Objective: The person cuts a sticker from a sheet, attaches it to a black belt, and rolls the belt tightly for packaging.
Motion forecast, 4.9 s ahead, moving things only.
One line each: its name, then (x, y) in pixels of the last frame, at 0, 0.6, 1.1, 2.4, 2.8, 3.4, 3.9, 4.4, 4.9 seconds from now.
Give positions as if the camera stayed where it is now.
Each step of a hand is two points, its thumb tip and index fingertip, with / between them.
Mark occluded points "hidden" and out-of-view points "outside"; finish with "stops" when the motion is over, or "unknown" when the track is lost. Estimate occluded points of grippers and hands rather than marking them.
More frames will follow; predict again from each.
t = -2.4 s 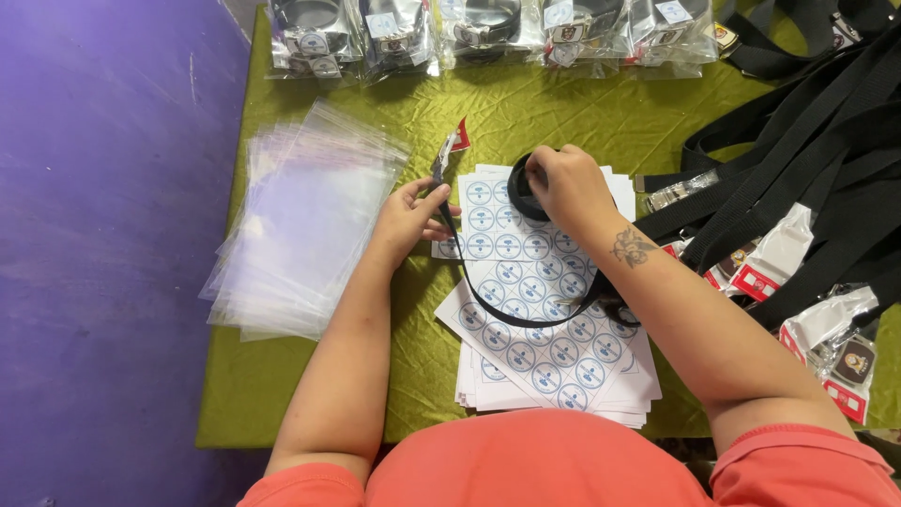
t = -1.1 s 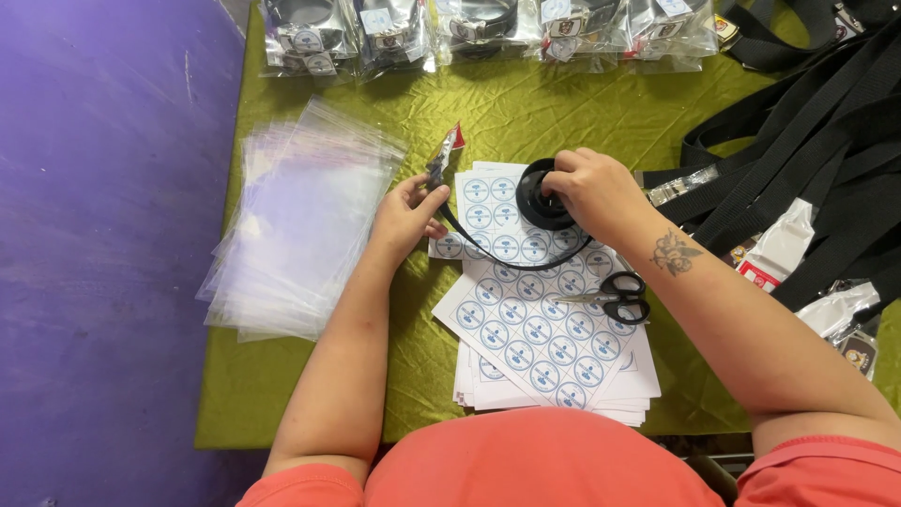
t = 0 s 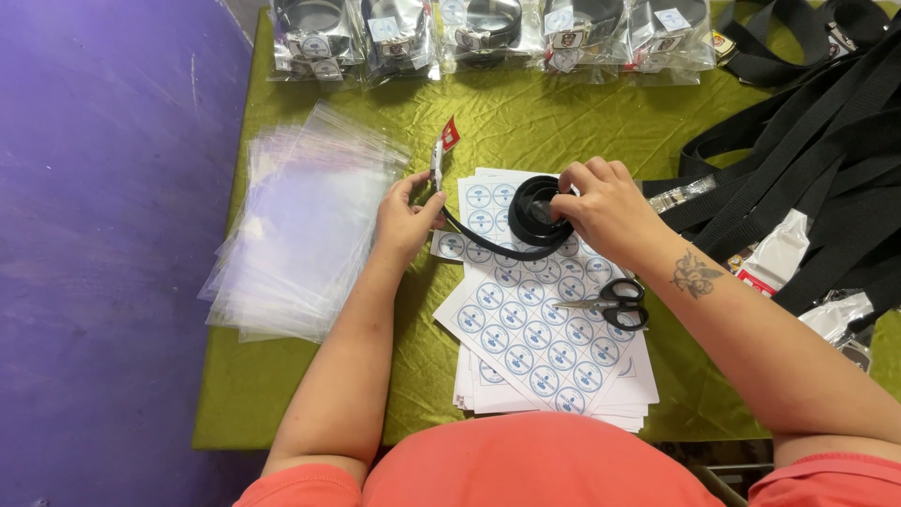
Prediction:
black belt with tagged buckle: (535, 214) (535, 213) (529, 209) (487, 216) (475, 189) (451, 183) stops
black-handled scissors: (607, 304) (607, 304) (607, 304) (607, 304) (607, 304) (607, 304) (607, 304) (607, 276) (611, 317)
loose sheet of round stickers: (535, 337) (535, 337) (535, 337) (535, 337) (535, 337) (535, 337) (522, 329) (520, 289) (522, 331)
stack of sticker sheets: (552, 292) (552, 292) (552, 292) (552, 292) (552, 292) (552, 292) (543, 284) (540, 260) (546, 273)
partly cut sticker sheet: (493, 246) (493, 246) (493, 246) (493, 246) (493, 246) (493, 246) (493, 246) (491, 211) (492, 249)
left hand: (441, 192)/(428, 174) (441, 193)/(429, 175) (441, 194)/(430, 176) (464, 202)/(456, 179) (466, 191)/(452, 158) (432, 182)/(416, 163) (423, 177)/(404, 157) stops
right hand: (562, 210)/(563, 214) (557, 205)/(555, 193) (546, 204)/(544, 202) (521, 233)/(510, 224) (496, 221)/(503, 204) (543, 237)/(527, 223) (514, 364)/(499, 313) (503, 319)/(500, 273) (506, 366)/(500, 316)

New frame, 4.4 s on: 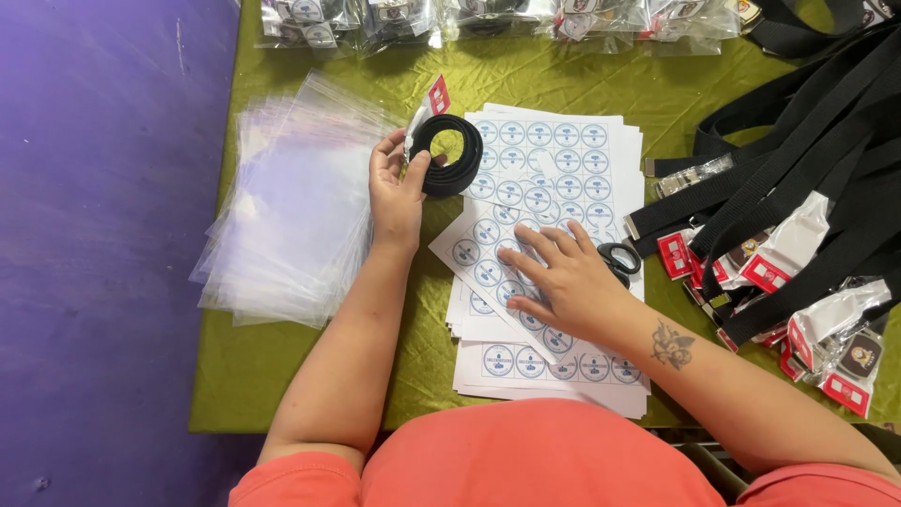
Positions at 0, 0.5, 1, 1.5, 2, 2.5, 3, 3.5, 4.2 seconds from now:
black-handled scissors: (617, 261) (621, 304) (606, 301) stops
loose sheet of round stickers: (527, 275) (530, 323) (538, 313) stops
stack of sticker sheets: (546, 242) (552, 256) (554, 259) (552, 278) stops
partly cut sticker sheet: (496, 190) (497, 231) (496, 232) (496, 232) (496, 232) (494, 218) (498, 197) hidden hidden
right hand: (506, 303)/(504, 255) (509, 352)/(503, 301) (541, 137)/(548, 113) (529, 166)/(531, 159) (519, 262)/(520, 210) (517, 218)/(515, 208) (533, 196)/(534, 191) (538, 199)/(548, 159) (545, 203)/(547, 160)

